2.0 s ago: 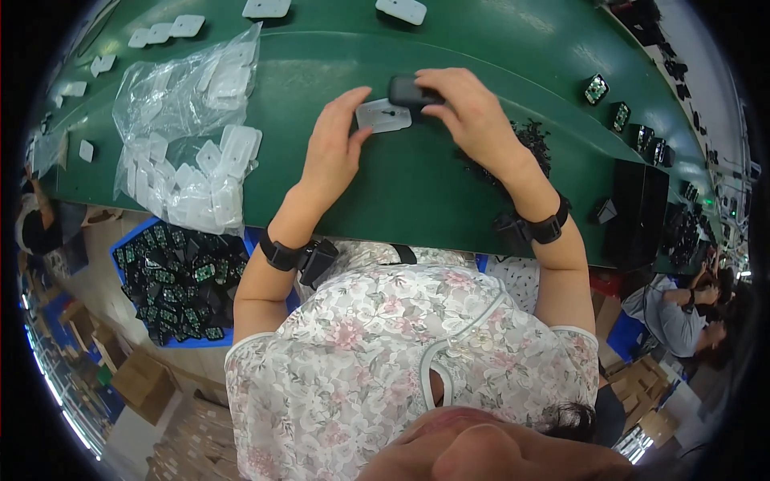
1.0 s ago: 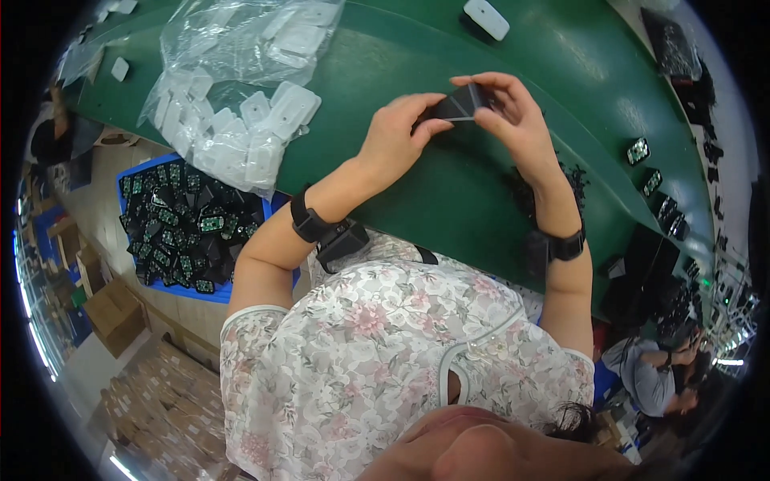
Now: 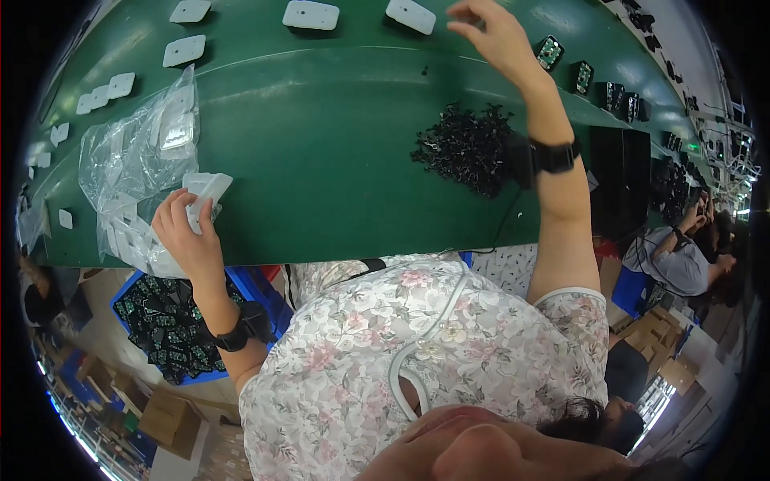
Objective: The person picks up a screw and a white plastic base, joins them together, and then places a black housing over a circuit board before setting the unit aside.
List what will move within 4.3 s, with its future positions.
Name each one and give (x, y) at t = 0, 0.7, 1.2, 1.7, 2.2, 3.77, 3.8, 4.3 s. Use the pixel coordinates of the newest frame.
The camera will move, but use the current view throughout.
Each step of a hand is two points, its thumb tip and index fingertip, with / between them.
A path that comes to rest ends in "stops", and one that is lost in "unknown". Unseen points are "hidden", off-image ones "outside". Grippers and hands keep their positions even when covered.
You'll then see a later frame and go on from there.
white plastic base: (207, 192) (352, 160) (382, 131) (362, 150) (354, 133) (270, 134) (270, 134) (307, 135)
black housing: (591, 182) (591, 182) (591, 182) (591, 182) (591, 182) (569, 191) (570, 187) (549, 152)
small black screw: hidden hidden hidden (366, 137) (355, 142) (264, 130) (265, 129) (303, 134)
left hand: (202, 199)/(191, 193) (336, 166)/(344, 143) (379, 146)/(384, 132) (360, 143)/(364, 131) (348, 147)/(352, 138) (260, 118)/(247, 105) (264, 124)/(243, 107) (290, 153)/(289, 119)
right hand: (455, 31)/(455, 11) (481, 106)/(483, 101) (436, 120)/(440, 118) (377, 142)/(380, 132) (370, 145)/(375, 144) (566, 191)/(559, 167) (563, 188)/(561, 166) (539, 163)/(552, 143)

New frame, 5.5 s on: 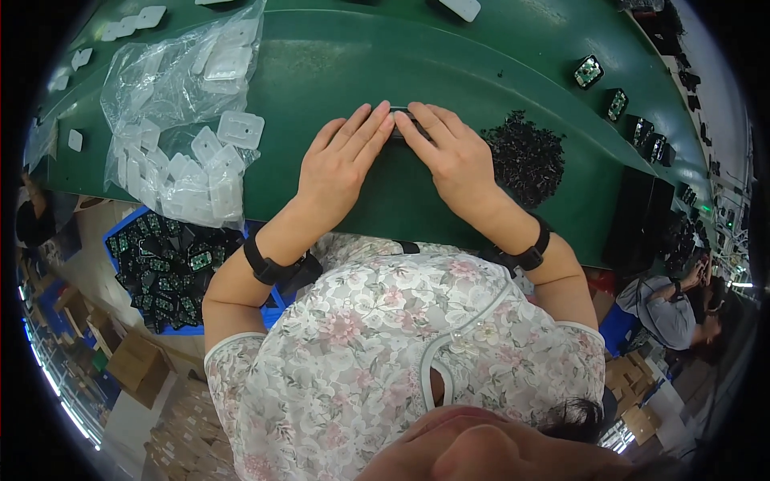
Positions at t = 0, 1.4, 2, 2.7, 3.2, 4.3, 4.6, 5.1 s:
white plastic base: hidden (499, 19) (469, 1) stops
black housing: (399, 123) (493, 32) (461, 13) stops
white plastic base: (239, 129) (235, 138) (272, 118) (444, 151) (452, 115) (425, 112) (426, 110) (431, 128)
small black screw: hidden hidden hidden hidden (447, 120) (415, 116) (412, 119) hidden
left hand: (364, 150)/(389, 114) (248, 143)/(261, 111) (252, 114)/(248, 117) (418, 134)/(436, 135) (437, 122)/(447, 107) (404, 122)/(408, 109) (407, 122)/(407, 120) (407, 130)/(412, 126)
right hand: (426, 144)/(402, 116) (496, 20)/(491, 2) (550, 106)/(552, 98) (548, 127)/(554, 124) (459, 128)/(458, 119) (431, 125)/(437, 121) (418, 124)/(426, 121) (425, 132)/(439, 116)

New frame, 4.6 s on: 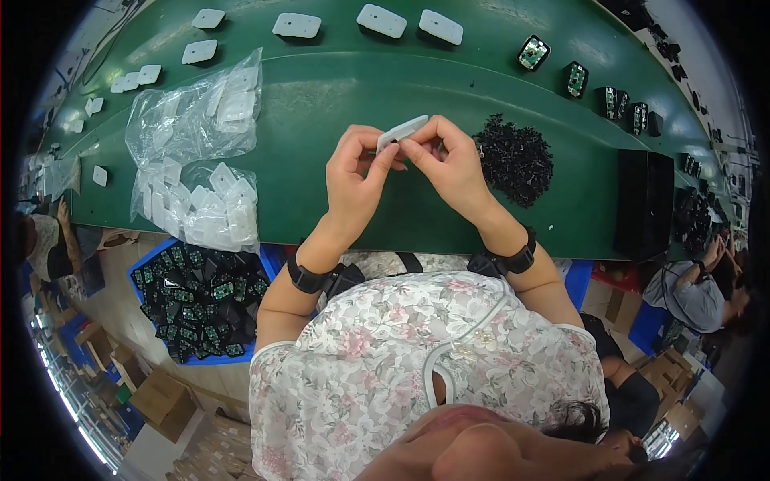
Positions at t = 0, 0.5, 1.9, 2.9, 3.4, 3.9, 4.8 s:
white plastic base: (403, 131) (413, 146) (346, 126) hidden hidden (372, 119) (491, 31)
black housing with circuit board: (532, 53) (532, 53) (422, 109) (352, 136) (360, 136) (364, 123) (484, 39)
small black screw: (396, 142) hidden (352, 119) hidden hidden hidden hidden
left hand: (390, 145)/(391, 144) (393, 153)/(397, 149) (365, 141)/(345, 108) (348, 170)/(355, 134) (356, 153)/(351, 118) (363, 124)/(375, 112) (190, 178)/(180, 181)
right hand: (403, 146)/(410, 143) (409, 152)/(420, 136) (440, 118)/(439, 93) (393, 144)/(365, 130) (382, 129)/(365, 111) (382, 108)/(376, 77) (483, 22)/(477, 11)

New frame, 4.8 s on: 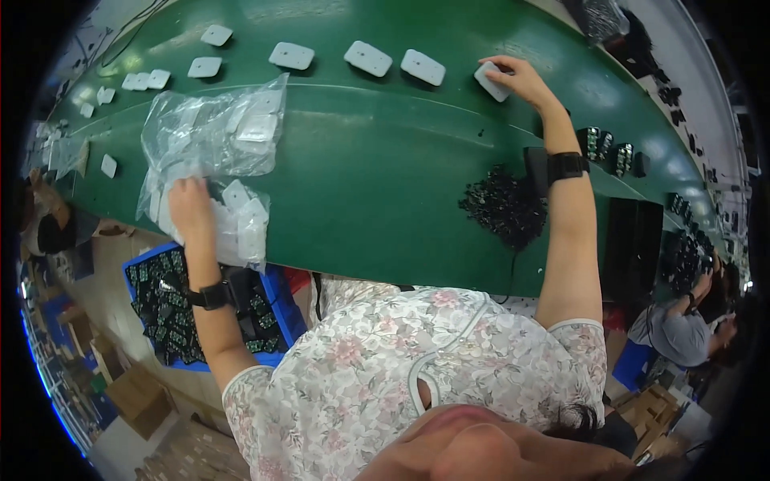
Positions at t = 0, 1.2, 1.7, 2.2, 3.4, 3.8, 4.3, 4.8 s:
white plastic base: (492, 81) (470, 76) stops
black housing with circuit board: (486, 88) (462, 84) stops
white plastic base: hidden (275, 177) (308, 155) (371, 172) (429, 183) (436, 168) (423, 175) (426, 169)
clear plastic bag of white bases: (214, 166) (231, 163) (242, 164) (237, 155) stops
left hand: (207, 182)/(198, 182) (217, 217)/(193, 222) (235, 226)/(209, 226) (355, 180)/(375, 183) (413, 180)/(424, 175) (427, 178)/(437, 168) (415, 177)/(422, 169) (414, 181)/(418, 175)
right hand: (487, 72)/(483, 62) (335, 167)/(324, 154) (328, 174)/(311, 156) (397, 191)/(380, 179) (498, 171)/(503, 169) (446, 164)/(453, 154) (434, 175)/(436, 171) (429, 180)/(434, 179)

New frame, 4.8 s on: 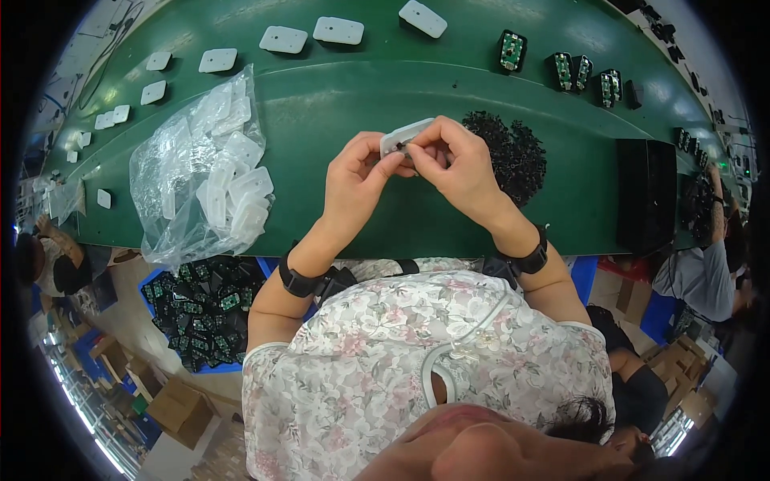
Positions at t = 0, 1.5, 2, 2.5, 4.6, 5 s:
white plastic base: (407, 137) (358, 134) (431, 31) stops
black housing with circuit board: (511, 52) (505, 54) (399, 114) (376, 135) (427, 43) (427, 43)
white plastic base: (250, 185) (250, 185) (250, 185) (250, 185) (294, 153) (389, 159)
small black screw: (399, 146) (356, 132) (384, 132) hidden hidden hidden
left hand: (396, 152)/(400, 144) (362, 138)/(343, 116) (351, 150)/(355, 113) (347, 161)/(372, 127) (273, 159)/(268, 153) (375, 161)/(386, 155)
right hand: (413, 148)/(419, 146) (499, 46)/(509, 34) (426, 122)/(417, 94) (404, 145)/(385, 124) (484, 113)/(485, 104) (470, 115)/(474, 111)

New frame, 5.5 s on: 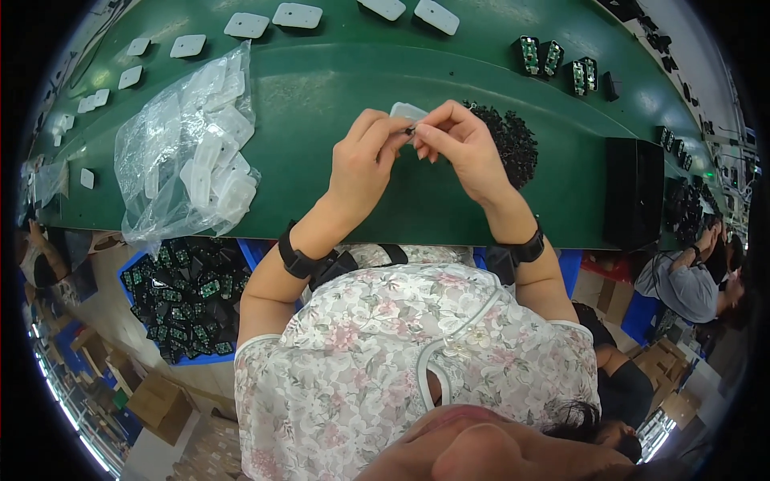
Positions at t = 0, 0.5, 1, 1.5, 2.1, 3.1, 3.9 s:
white plastic base: (408, 119) (398, 126) (391, 134) (386, 140) (342, 125) hidden hidden
black housing with circuit board: (527, 55) (527, 55) (527, 55) (527, 55) (480, 52) (378, 126) (382, 133)
small black screw: (409, 130) (392, 131) (389, 140) (381, 137) (340, 122) hidden hidden
left hand: (400, 134)/(405, 123) (386, 139)/(390, 132) (380, 142)/(381, 143) (357, 128)/(364, 123) (354, 139)/(331, 106) (332, 147)/(366, 116) (344, 153)/(374, 121)
right hand: (422, 127)/(423, 127) (407, 137)/(412, 137) (404, 142)/(420, 124) (406, 135)/(418, 115) (472, 52)/(481, 31) (395, 141)/(384, 115) (402, 143)/(390, 116)

